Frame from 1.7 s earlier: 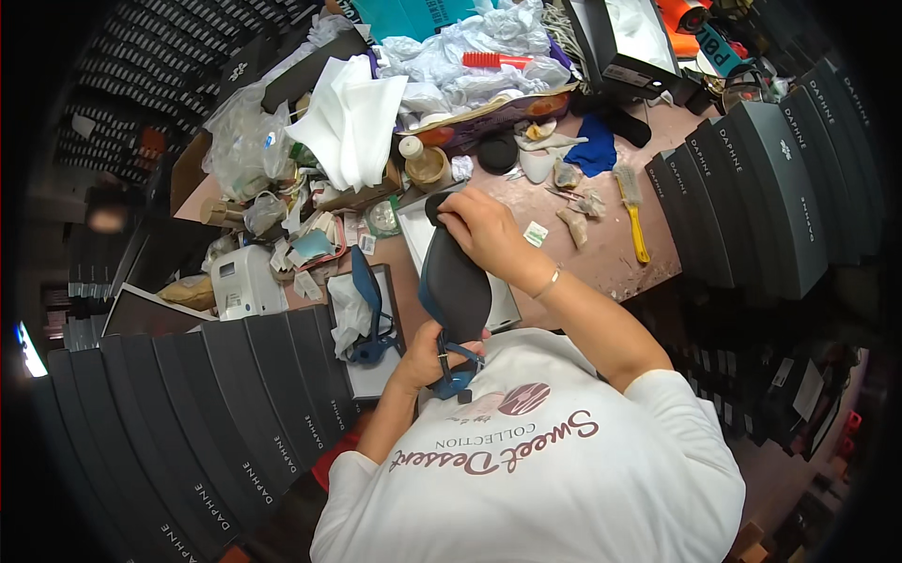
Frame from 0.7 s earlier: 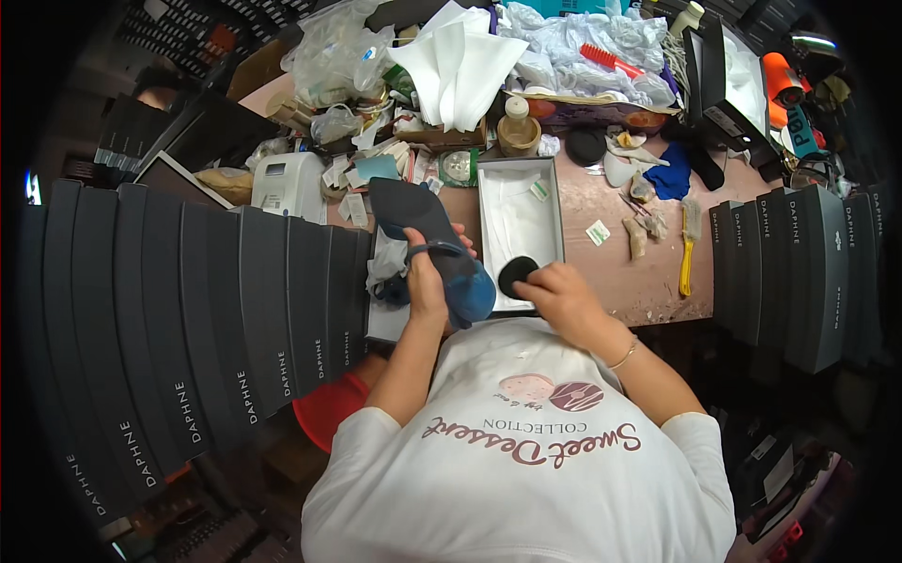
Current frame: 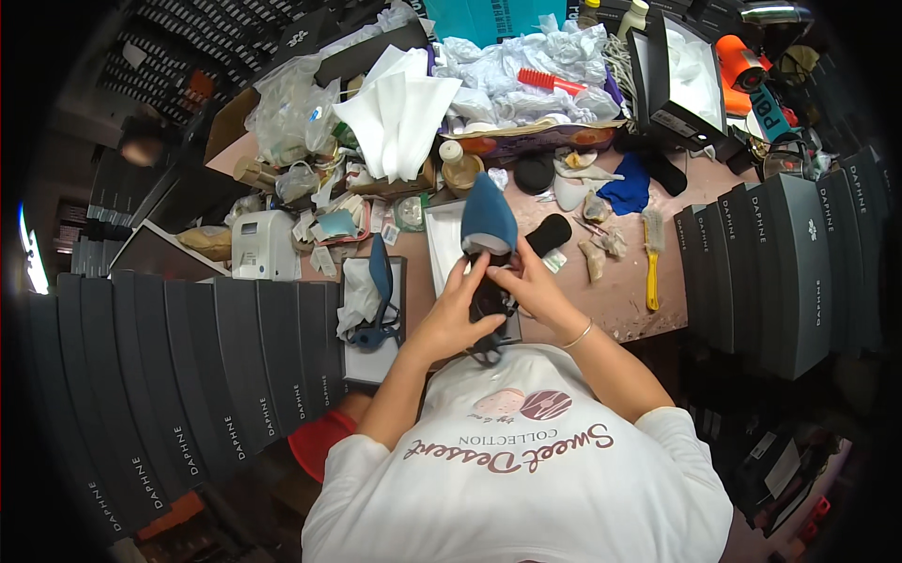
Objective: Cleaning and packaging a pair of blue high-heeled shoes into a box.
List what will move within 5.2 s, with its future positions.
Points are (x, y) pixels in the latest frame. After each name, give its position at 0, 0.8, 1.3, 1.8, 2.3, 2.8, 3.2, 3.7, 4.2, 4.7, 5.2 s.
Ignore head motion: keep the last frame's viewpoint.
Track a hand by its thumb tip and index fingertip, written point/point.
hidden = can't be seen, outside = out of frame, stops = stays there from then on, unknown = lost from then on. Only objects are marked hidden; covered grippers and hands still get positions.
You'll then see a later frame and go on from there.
blue high-heeled shoe: (489, 256) (478, 309) (440, 272) (440, 272) (440, 272) (440, 272) (440, 272) (463, 284) (454, 282) (479, 298) (482, 284)
white paper toe stuffing: (486, 245) (478, 273) (477, 287) (477, 292) (464, 286) (456, 301) (460, 310) (522, 297) (485, 249) (482, 257) (484, 248)
left hand: (491, 316)/(479, 257) (484, 307)/(486, 294) (457, 289)/(462, 264) (455, 294)/(460, 273) (452, 295)/(459, 279) (454, 305)/(463, 295) (455, 309)/(464, 297) (474, 298)/(457, 285) (454, 290)/(462, 283) (481, 316)/(482, 298) (410, 321)/(393, 300)
right hand: (494, 275)/(496, 242) (492, 280)/(492, 272) (489, 290)/(480, 283) (494, 273)/(485, 278) (464, 315)/(456, 303) (461, 322)/(453, 310) (462, 322)/(464, 278) (521, 302)/(520, 291) (488, 270)/(494, 252) (473, 267)/(479, 232) (462, 266)/(456, 213)

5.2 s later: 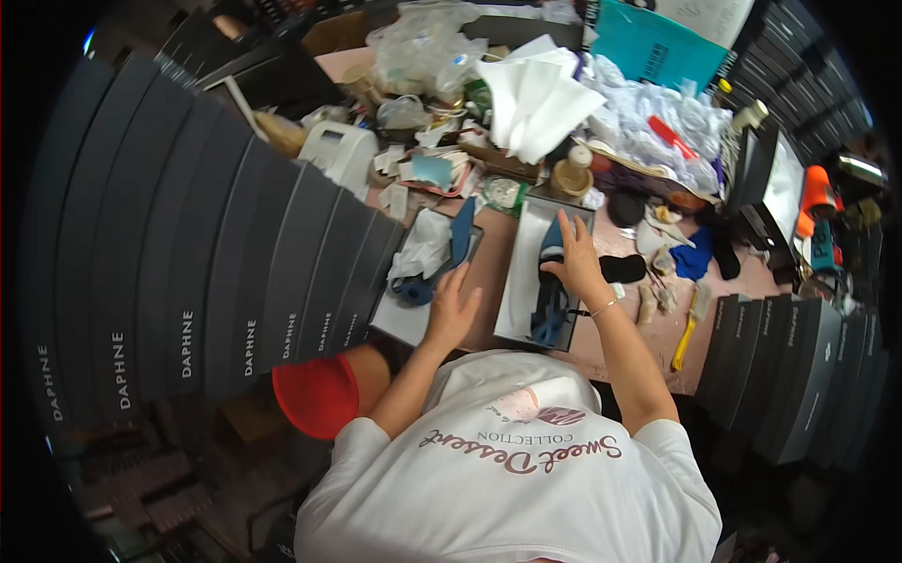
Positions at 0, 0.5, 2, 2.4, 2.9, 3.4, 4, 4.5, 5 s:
blue high-heeled shoe: (550, 286) (562, 261) stops
blue high-heeled shoe: (451, 253) (459, 257) (547, 301) (597, 305) (578, 305) (588, 272) (587, 273) (563, 308) (512, 292)
yellow brush: (691, 325) (691, 325) (685, 320) (670, 294) (623, 320) (635, 303) stops
red brush: (671, 138) (671, 138) (671, 138) (671, 138) (671, 138) (661, 136) (669, 160) (580, 232) (521, 297)
left hand: (473, 294)/(463, 268) (400, 290)/(403, 284) (530, 334)/(539, 326) (589, 346)/(589, 334) (568, 334)/(570, 335) (593, 318)/(589, 312) (597, 300)/(593, 299) (568, 338)/(568, 321) (524, 326)/(526, 317)
right hand: (540, 262)/(557, 212) (448, 281)/(463, 277) (680, 322)/(686, 330) (659, 329)/(674, 297) (624, 331)/(628, 311) (674, 149)/(675, 143) (673, 181)/(666, 163) (571, 281)/(576, 241) (525, 320)/(531, 283)

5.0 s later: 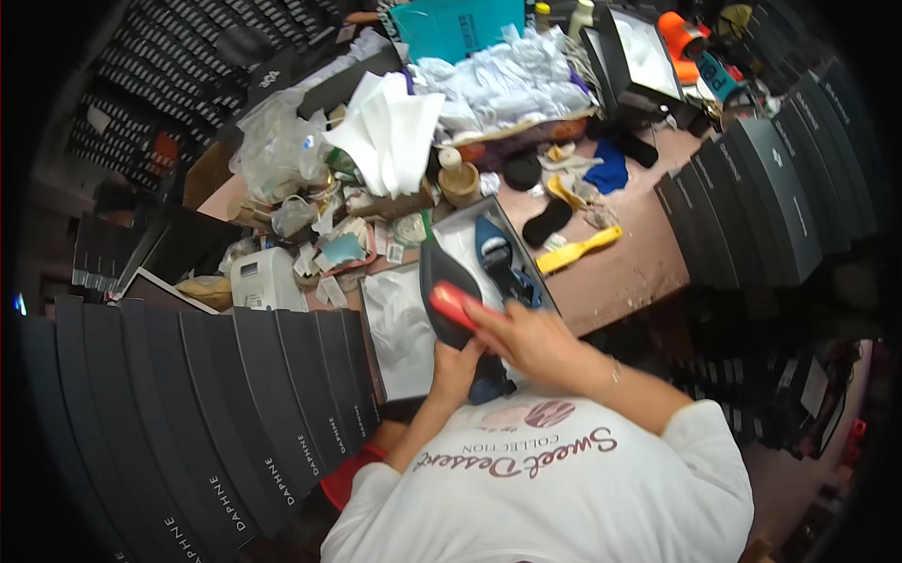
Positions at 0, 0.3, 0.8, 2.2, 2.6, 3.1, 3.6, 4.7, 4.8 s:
blue high-heeled shoe: (500, 262) (500, 262) (500, 262) (500, 262) (489, 292) (482, 288) (491, 294) (499, 277) (503, 272)
blue high-heeled shoe: (457, 310) (477, 292) (492, 280) (403, 300) (403, 308) stops
red brush: (462, 310) (476, 294) (504, 295) (518, 295) (562, 271) (563, 252) (497, 274) (631, 212) (635, 212)
left hand: (488, 331)/(485, 322) (509, 317)/(499, 305) (516, 319)/(515, 316) (414, 312)/(406, 316) (447, 279)/(479, 255) (515, 305)/(518, 305) (519, 307)/(518, 299) (478, 266)/(527, 270) (487, 262)/(533, 271)
right hand: (480, 326)/(466, 293) (495, 299)/(481, 267) (538, 274)/(520, 246) (532, 315)/(531, 293) (551, 296)/(543, 288) (578, 274)/(569, 246) (522, 298)/(506, 268) (606, 213)/(602, 191) (569, 230)/(556, 207)

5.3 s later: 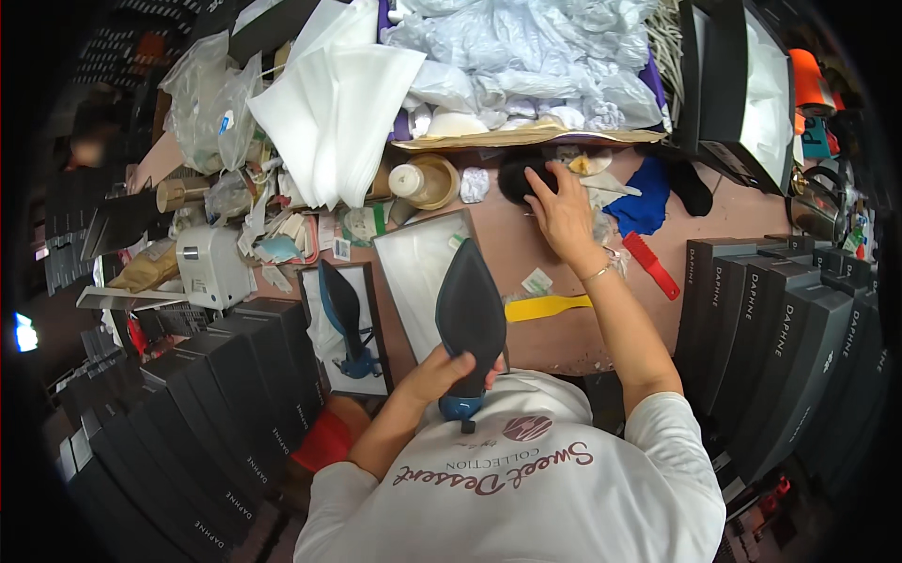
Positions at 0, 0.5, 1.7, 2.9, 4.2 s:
blue high-heeled shoe: (469, 327) (457, 342) (447, 379) (435, 398) (348, 367)
black polishing sponge: (533, 179) (482, 324) hidden (491, 392) (426, 408)
left hand: (468, 354)/(497, 355) (483, 385)/(482, 382) (475, 405)/(475, 390) (460, 442)/(467, 416) (314, 363)/(376, 342)
right hand: (533, 202)/(532, 176) (474, 335)/(475, 320) (428, 395)/(434, 383) (485, 389)/(484, 360) (455, 418)/(430, 411)

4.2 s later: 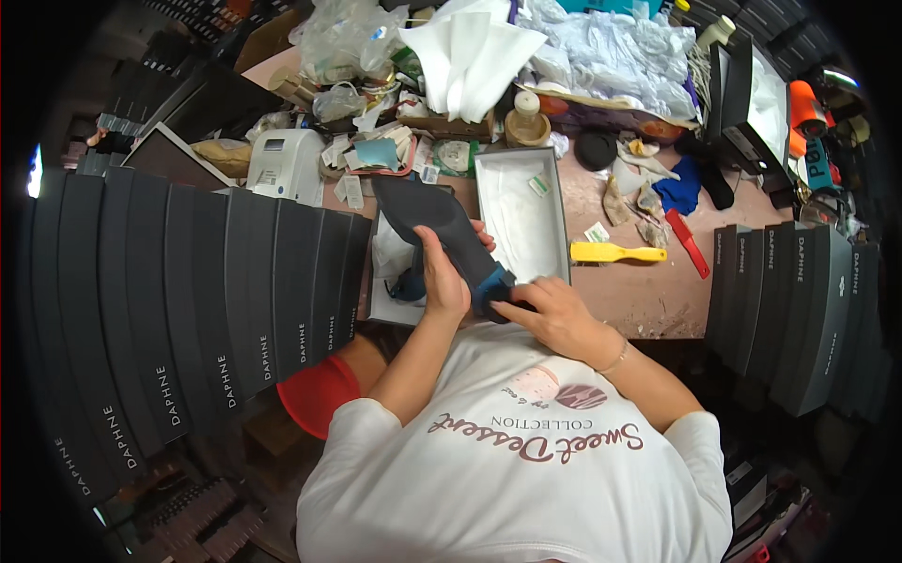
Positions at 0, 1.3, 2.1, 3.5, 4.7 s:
blue high-heeled shoe: (440, 239) (523, 211) stops
blue high-heeled shoe: (407, 284) (435, 245) (490, 259) (522, 269) (522, 248)
black polishing sponge: (505, 301) (545, 277) (490, 299) (559, 198) (606, 217)
left hand: (408, 224)/(475, 222) (425, 251)/(421, 239) (456, 272)/(495, 269) (534, 308)/(535, 294) (527, 296)/(541, 285)
right hand: (532, 316)/(512, 300) (548, 281)/(542, 259) (507, 311)/(483, 294) (546, 221)/(562, 223) (603, 215)/(613, 202)

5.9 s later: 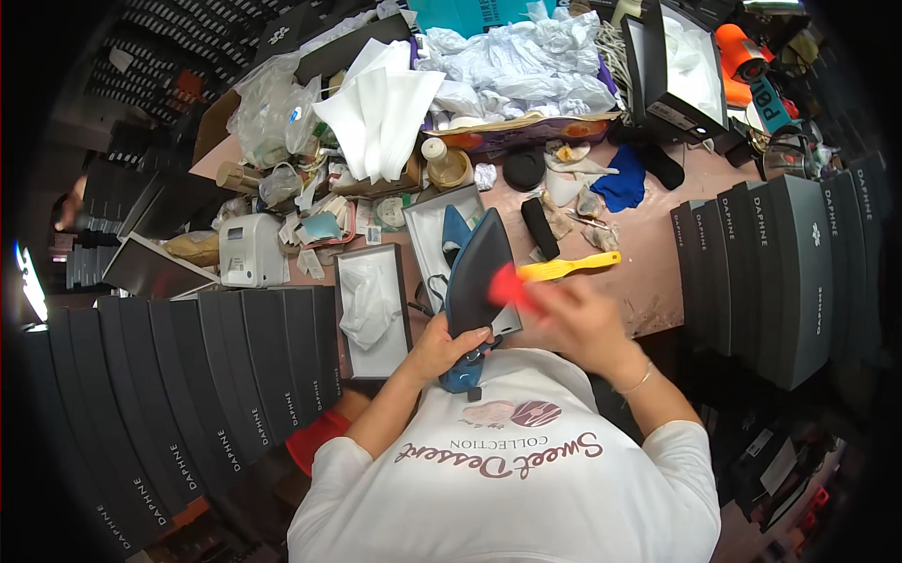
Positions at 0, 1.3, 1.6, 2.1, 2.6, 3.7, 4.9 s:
blue high-heeled shoe: (475, 296) (378, 278) (443, 269) (445, 277) (381, 256) (458, 292) (561, 460)
red brush: (519, 293) (628, 222) stops
white shoe wrapping sleeve: (369, 304) (369, 304) (369, 304) (369, 304) (369, 304) (372, 300) (546, 395)
left hand: (487, 335)/(490, 331) (371, 284)/(404, 283) (384, 287)/(406, 284) (444, 297)/(460, 269) (372, 257)/(357, 240) (399, 346)/(365, 314) (502, 465)/(529, 465)
right hand: (553, 306)/(546, 272) (450, 373)/(441, 318) (494, 294)/(463, 291) (483, 307)/(449, 335) (499, 338)/(491, 328) (489, 345)/(472, 293) (573, 457)/(559, 435)

